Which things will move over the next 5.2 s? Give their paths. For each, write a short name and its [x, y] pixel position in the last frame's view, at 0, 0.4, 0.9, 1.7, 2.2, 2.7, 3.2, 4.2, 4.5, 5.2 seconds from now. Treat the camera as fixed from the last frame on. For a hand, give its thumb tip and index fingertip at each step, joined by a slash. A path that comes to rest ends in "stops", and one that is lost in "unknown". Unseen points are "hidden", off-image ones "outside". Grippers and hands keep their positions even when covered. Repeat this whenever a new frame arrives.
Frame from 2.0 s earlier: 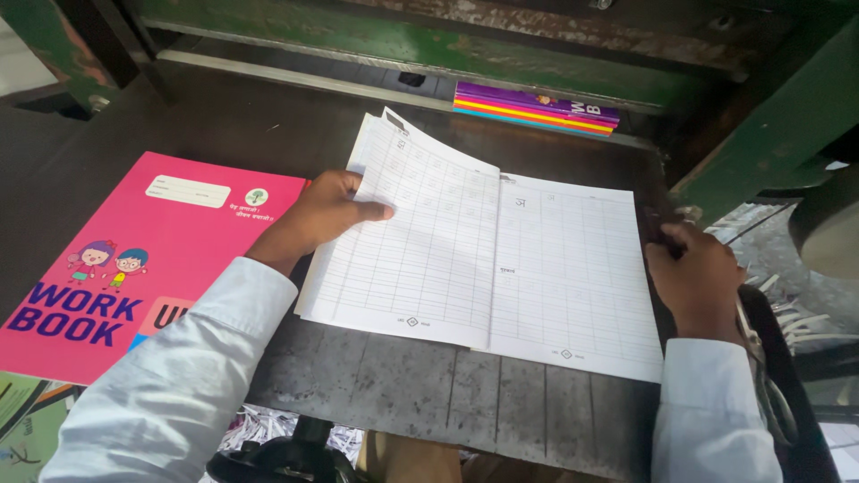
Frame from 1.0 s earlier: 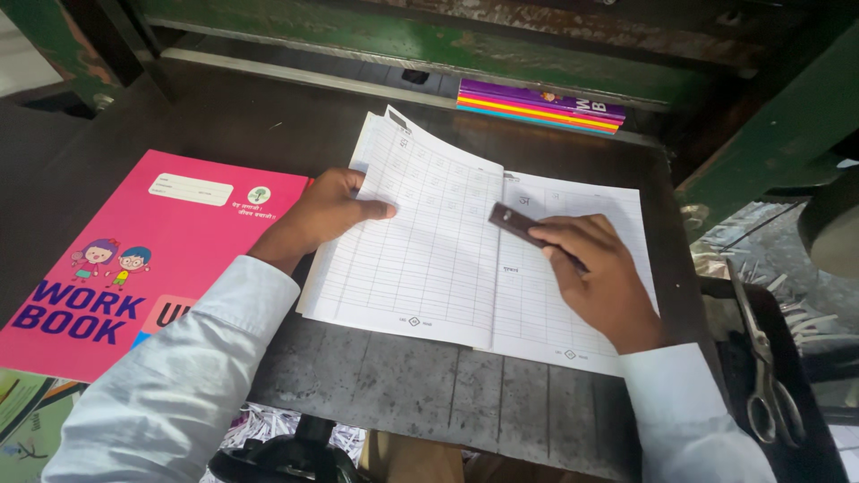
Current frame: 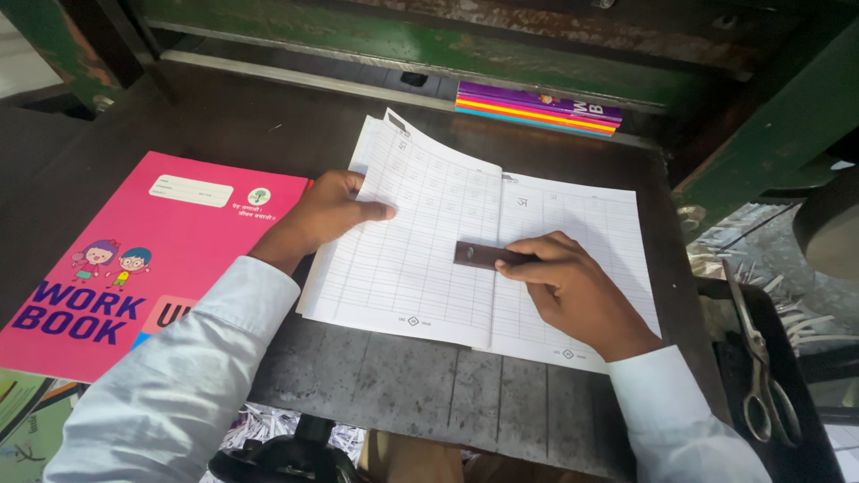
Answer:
flat dark brown creasing tool: [499, 259] [503, 241] [506, 228] [505, 204] [508, 191] [510, 179] [511, 174] [506, 190] [504, 196] [499, 213]
right hand: [522, 282]/[498, 269] [524, 266]/[499, 251] [526, 256]/[500, 238] [529, 230]/[504, 215] [527, 215]/[504, 206] [527, 200]/[507, 187] [529, 196]/[509, 178] [522, 205]/[510, 181] [524, 209]/[510, 191] [523, 228]/[506, 208]

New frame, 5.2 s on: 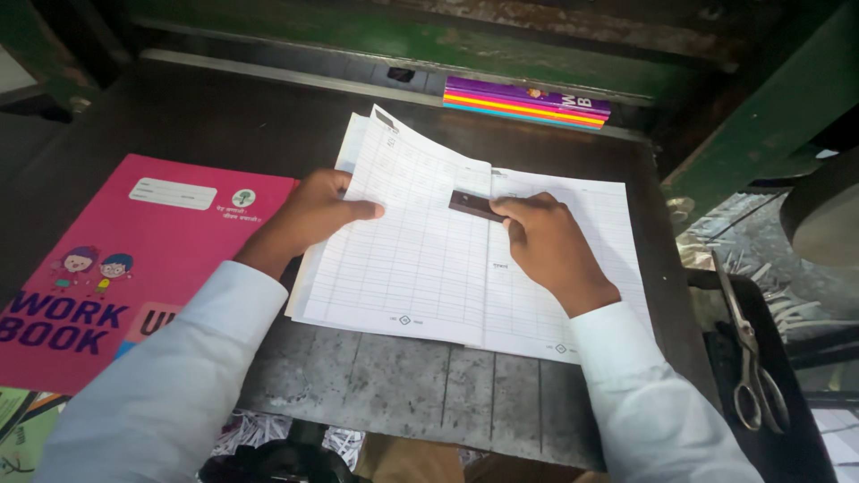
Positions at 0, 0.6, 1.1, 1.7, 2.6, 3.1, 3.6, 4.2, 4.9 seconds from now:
flat dark brown creasing tool: [490, 209] [483, 245] [479, 283] [480, 317] [482, 347] [560, 253] [648, 230] [648, 240] hidden
right hand: [514, 223]/[497, 204] [512, 262]/[490, 240] [509, 299]/[488, 280] [512, 332]/[484, 307] [520, 355]/[494, 335] [580, 278]/[567, 248] [648, 248]/[659, 219] [655, 255]/[659, 241] [621, 253]/[640, 238]

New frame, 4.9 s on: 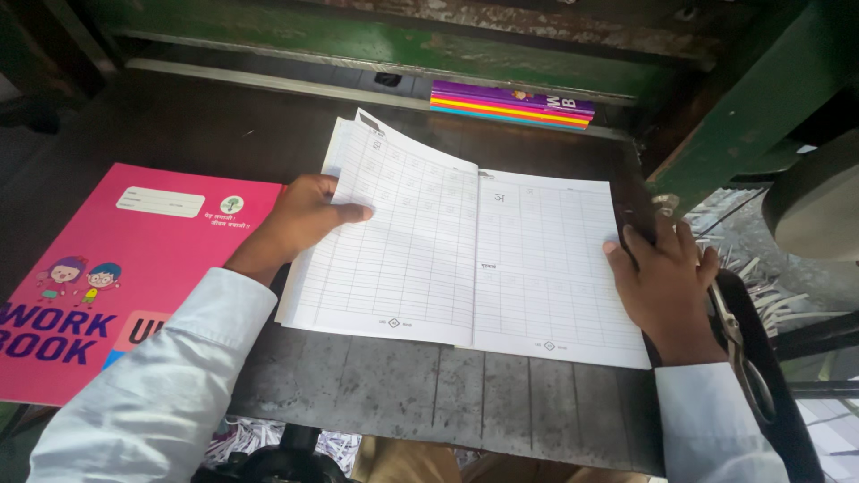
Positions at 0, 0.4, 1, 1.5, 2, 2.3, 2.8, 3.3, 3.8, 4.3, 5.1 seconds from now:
stack of workbooks with pink cover: [125, 278] [125, 278] [95, 298] [76, 303] stops
left hand: [366, 214]/[361, 209] [366, 214]/[364, 209] [365, 218]/[360, 215] [364, 216]/[362, 210] [354, 215]/[361, 203] [355, 214]/[363, 200] [355, 214]/[363, 201] [358, 212]/[364, 199] [357, 212]/[363, 201] [354, 212]/[358, 175] [354, 213]/[367, 211]
right hand: [610, 251]/[628, 235] [611, 251]/[625, 229] [614, 244]/[625, 229] [615, 246]/[642, 208] [615, 251]/[614, 242] [618, 267]/[612, 266] [644, 258]/[616, 250] [637, 219]/[601, 212] [605, 198]/[567, 186] [527, 194]/[490, 184] [399, 249]/[386, 247]

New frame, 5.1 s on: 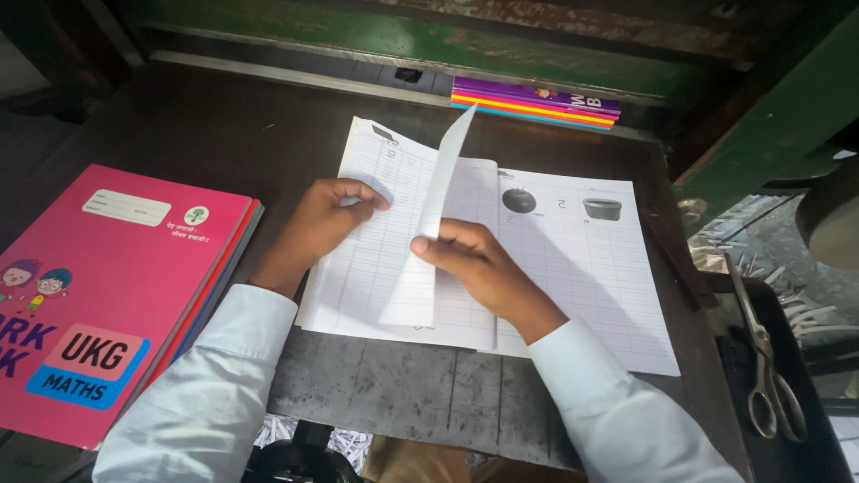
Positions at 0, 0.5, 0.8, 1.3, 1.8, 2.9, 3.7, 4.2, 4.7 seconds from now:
flat dark brown creasing tool: [678, 262] [678, 262] [678, 262] hidden hidden [590, 219] [513, 247] [511, 249] [510, 239]
left hand: [371, 209]/[384, 208] [362, 165]/[370, 206] [387, 214]/[383, 211] stops
right hand: [417, 247]/[403, 244] [387, 286]/[379, 260] [410, 265]/[400, 245] [574, 213]/[566, 199] [661, 228]/[669, 209] [595, 242]/[592, 211] [529, 273]/[514, 249] [531, 274]/[511, 254] [536, 265]/[511, 249]

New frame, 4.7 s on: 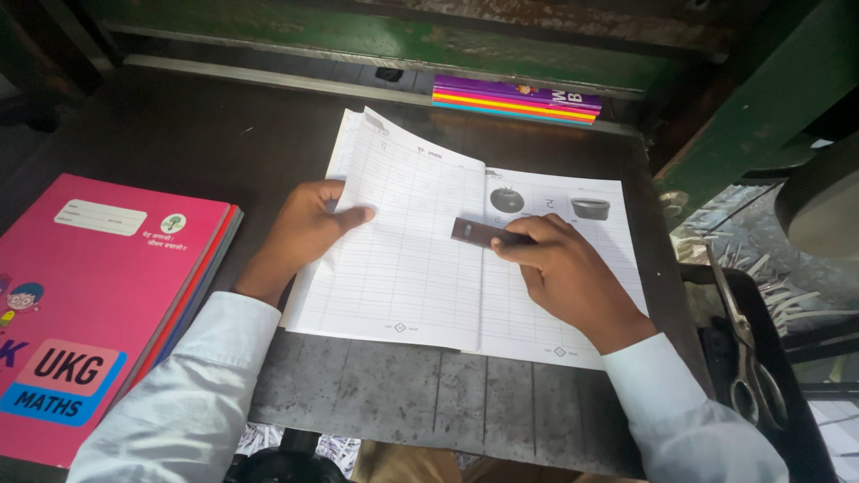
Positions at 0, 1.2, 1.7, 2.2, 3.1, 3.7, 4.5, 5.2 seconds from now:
flat dark brown creasing tool: [493, 237] [492, 208] [494, 199] [493, 185] [489, 165] [484, 178] [483, 213] [481, 235]
right hand: [521, 263]/[495, 247] [519, 231]/[495, 219] [513, 219]/[495, 215] [505, 204]/[497, 205] [498, 192]/[489, 173] [507, 201]/[492, 185] [508, 229]/[490, 208] [507, 249]/[483, 229]

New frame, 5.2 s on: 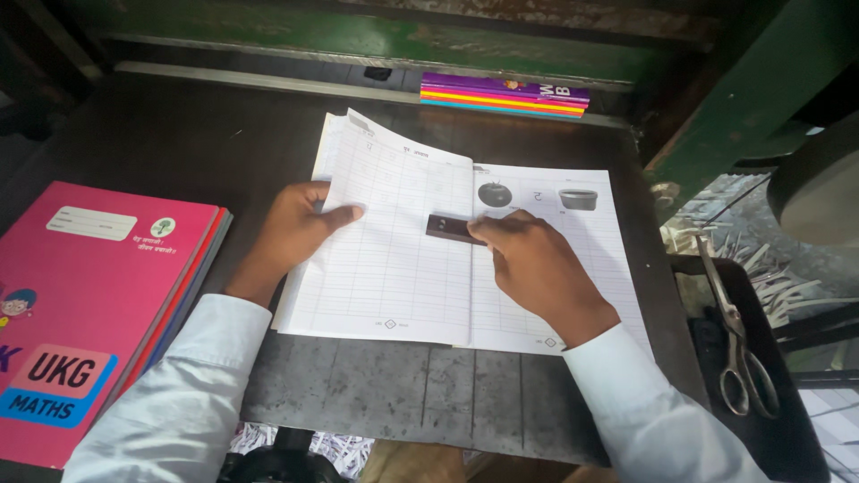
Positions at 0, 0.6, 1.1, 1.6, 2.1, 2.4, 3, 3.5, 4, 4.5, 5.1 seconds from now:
flat dark brown creasing tool: [467, 231] [465, 251] [462, 270] [460, 288] [459, 314] [461, 324] [460, 342] [479, 293] [601, 209] [644, 211] hidden
right hand: [497, 245]/[472, 225] [495, 264]/[469, 246] [495, 284]/[467, 265] [496, 300]/[466, 280] [503, 331]/[467, 305] [505, 340]/[469, 314] [509, 358]/[472, 333] [511, 312]/[485, 282] [609, 232]/[610, 195] [641, 228]/[649, 209] [602, 227]/[622, 211]

